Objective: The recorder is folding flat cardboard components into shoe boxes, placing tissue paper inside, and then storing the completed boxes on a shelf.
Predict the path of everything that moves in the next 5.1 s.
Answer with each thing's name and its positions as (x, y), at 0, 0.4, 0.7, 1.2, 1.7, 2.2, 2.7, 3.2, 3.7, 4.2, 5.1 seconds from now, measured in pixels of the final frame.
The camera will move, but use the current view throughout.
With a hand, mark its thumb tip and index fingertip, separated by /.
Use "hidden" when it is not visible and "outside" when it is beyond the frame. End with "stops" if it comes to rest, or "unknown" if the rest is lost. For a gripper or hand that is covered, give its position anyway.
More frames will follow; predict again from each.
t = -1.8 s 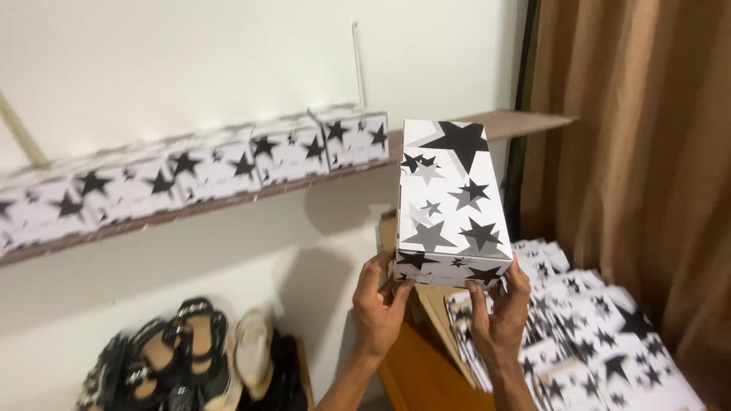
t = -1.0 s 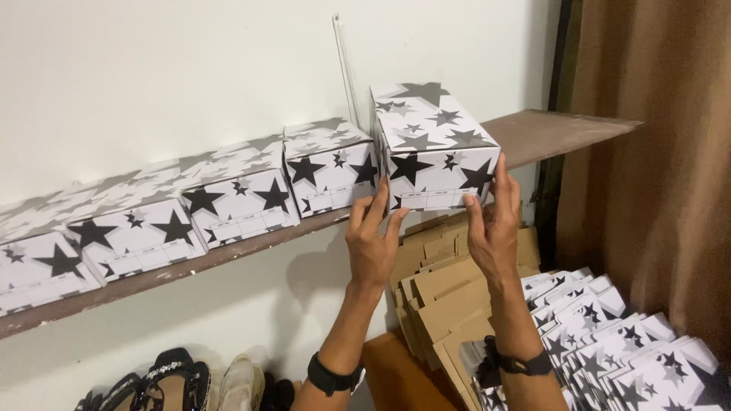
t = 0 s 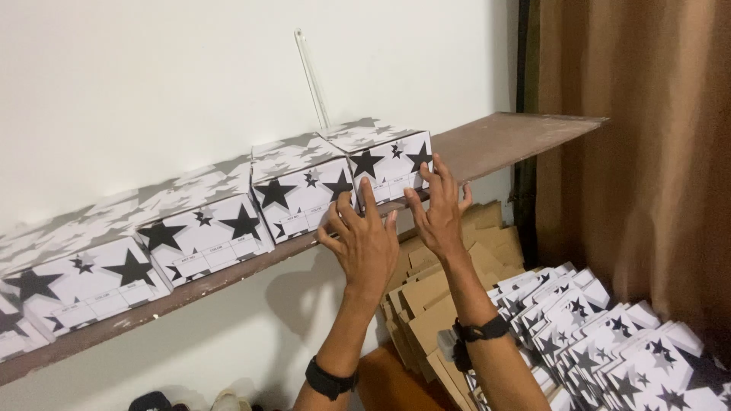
foldable star-patterned cardboard shoe box: (674, 377) (674, 377) (674, 377) (674, 377) (674, 377) (686, 366) (702, 381) outside outside outside hidden
left hand: (395, 215)/(364, 184) (411, 301)/(393, 272) (422, 372)/(413, 350) outside outside outside outside outside outside outside outside
right hand: (409, 191)/(421, 170) (416, 271)/(427, 238) (445, 353)/(450, 328) outside outside outside outside outside outside outside outside

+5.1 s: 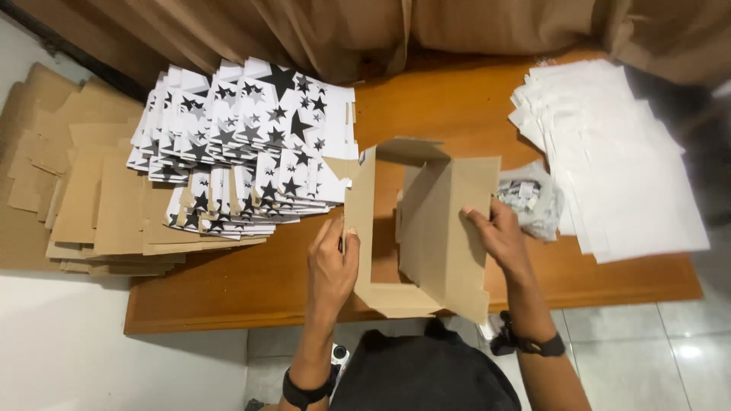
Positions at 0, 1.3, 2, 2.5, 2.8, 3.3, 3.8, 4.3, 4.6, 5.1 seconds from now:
foldable star-patterned cardboard shoe box: (420, 231) (429, 200) (424, 193) (425, 194) (423, 195) (422, 198) (423, 198) (414, 198) (411, 201) (411, 212)
left hand: (352, 228)/(354, 216) (405, 191)/(397, 179) (422, 206)/(402, 180) (424, 214)/(409, 189) (423, 216)/(409, 189) (422, 219)/(405, 198) (418, 224)/(409, 198) (389, 172)/(365, 155) (366, 171)/(353, 163) (351, 198)/(351, 201)
right hand: (468, 209)/(468, 206) (440, 184)/(462, 152) (415, 241)/(441, 184) (412, 240)/(438, 186) (416, 240)/(433, 186) (418, 247)/(445, 188) (435, 244)/(449, 191) (438, 244)/(432, 186) (458, 226)/(437, 171) (465, 189)/(469, 195)

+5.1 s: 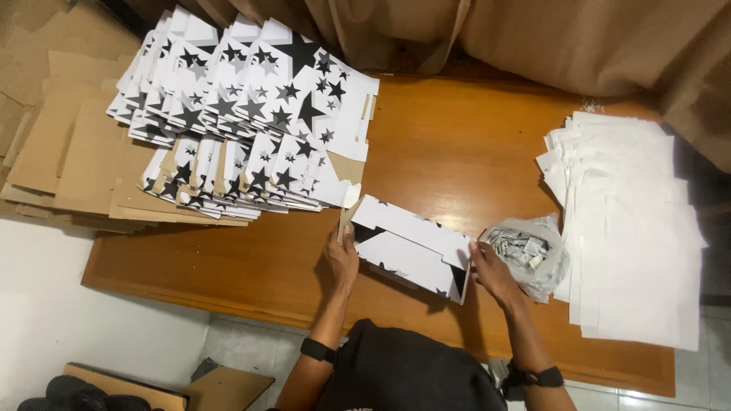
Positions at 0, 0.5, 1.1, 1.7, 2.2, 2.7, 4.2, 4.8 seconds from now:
foldable star-patterned cardboard shoe box: (410, 248) (415, 240) (423, 241) (420, 244) (421, 241) (422, 245) stops
left hand: (348, 228)/(348, 228) (358, 243)/(349, 229) (371, 248)/(360, 220) (383, 258)/(380, 227) (381, 259)/(382, 228) (382, 263)/(384, 230) (387, 264)/(392, 244) (390, 267)/(390, 249)
right hand: (473, 244)/(476, 245) (461, 262)/(462, 236) (450, 256)/(465, 234) (458, 245)/(465, 229) (450, 277)/(459, 231) (454, 277)/(451, 249) (445, 280)/(449, 247) (445, 282)/(448, 249)

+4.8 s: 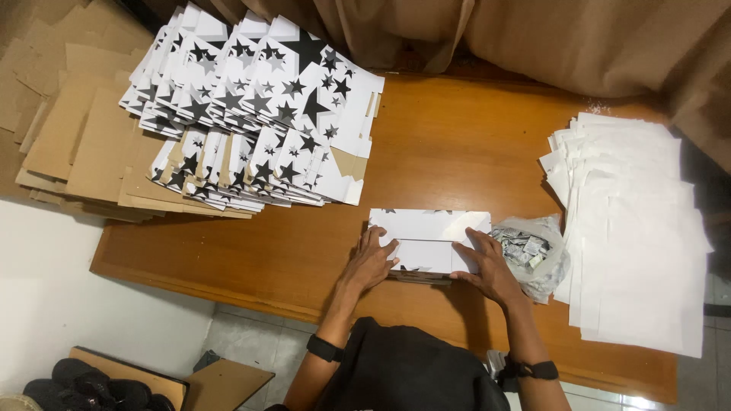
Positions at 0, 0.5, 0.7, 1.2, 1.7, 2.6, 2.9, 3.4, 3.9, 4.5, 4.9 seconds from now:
foldable star-patterned cardboard shoe box: (429, 243) (428, 242) (427, 243) (427, 242) (436, 210) (426, 229) (428, 236) (429, 235) (420, 233) (428, 241) (424, 250)
left hand: (396, 262)/(396, 244) (406, 270)/(394, 238) (404, 259)/(383, 224) (401, 255)/(363, 221) (383, 229)/(357, 203) (364, 274)/(362, 258) (364, 262)/(363, 254) (369, 239)/(377, 232) (361, 231)/(367, 240) (382, 245)/(365, 227) (379, 261)/(364, 250)
right hand: (451, 278)/(455, 245) (451, 278)/(457, 242) (456, 266)/(462, 239) (452, 259)/(493, 228) (495, 234)/(512, 221) (463, 258)/(486, 255) (472, 252)/(497, 256) (451, 254)/(462, 243) (477, 246)/(505, 229) (482, 249)/(496, 238) (482, 245)/(490, 244)

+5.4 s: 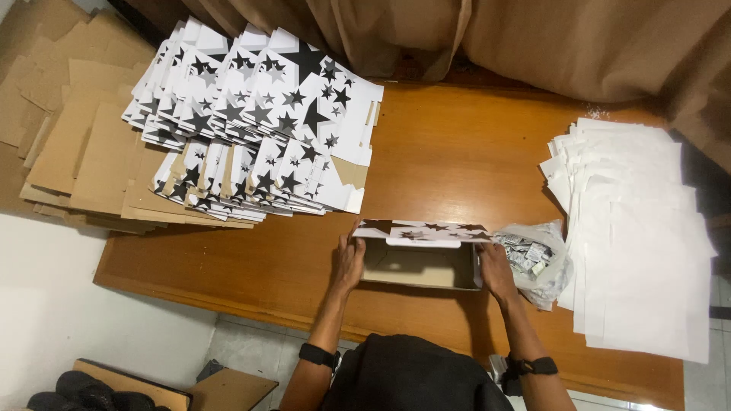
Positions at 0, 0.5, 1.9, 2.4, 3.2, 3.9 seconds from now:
foldable star-patterned cardboard shoe box: (419, 253) (423, 249) (428, 241) (417, 229) stops
white tissue paper sheet: (656, 282) (656, 282) (656, 282) (656, 282) (656, 282) (668, 293)
left hand: (358, 240)/(356, 221) (375, 237)/(365, 219) (384, 273)/(373, 248) (406, 294)/(399, 265) (612, 326)/(605, 300) (640, 332)/(625, 305)
right hand: (482, 249)/(480, 240) (470, 261)/(487, 226) (462, 280)/(492, 248) (496, 331)/(536, 306) (637, 360)/(664, 352) (650, 346)/(673, 325)

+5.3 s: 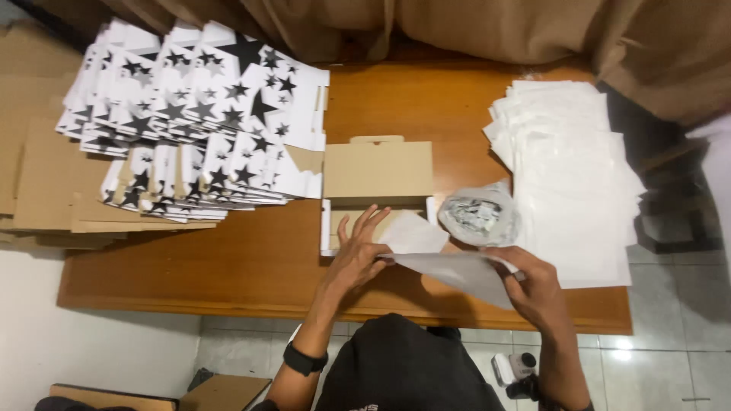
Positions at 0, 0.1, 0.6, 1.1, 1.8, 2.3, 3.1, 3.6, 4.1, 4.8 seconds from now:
white tissue paper sheet: (448, 260) (419, 261) (375, 223) (370, 209) (357, 206) (375, 218) (373, 231) (375, 229) (357, 233) (357, 233)
left hand: (384, 268)/(389, 263) (359, 271)/(360, 262) (298, 219)/(296, 213) (307, 175)/(298, 178) (312, 190)/(299, 177) (345, 238)/(349, 213) (338, 234)/(357, 206) (347, 233)/(349, 206) (409, 216)/(406, 205) (479, 212)/(476, 202)
right hand: (496, 266)/(486, 249) (477, 254)/(471, 241) (431, 197)/(432, 196) (432, 177)/(437, 177) (399, 196)/(403, 175) (390, 227)/(380, 204) (392, 244)/(386, 209) (390, 227)/(388, 209) (448, 223)/(449, 211) (496, 214)/(502, 201)

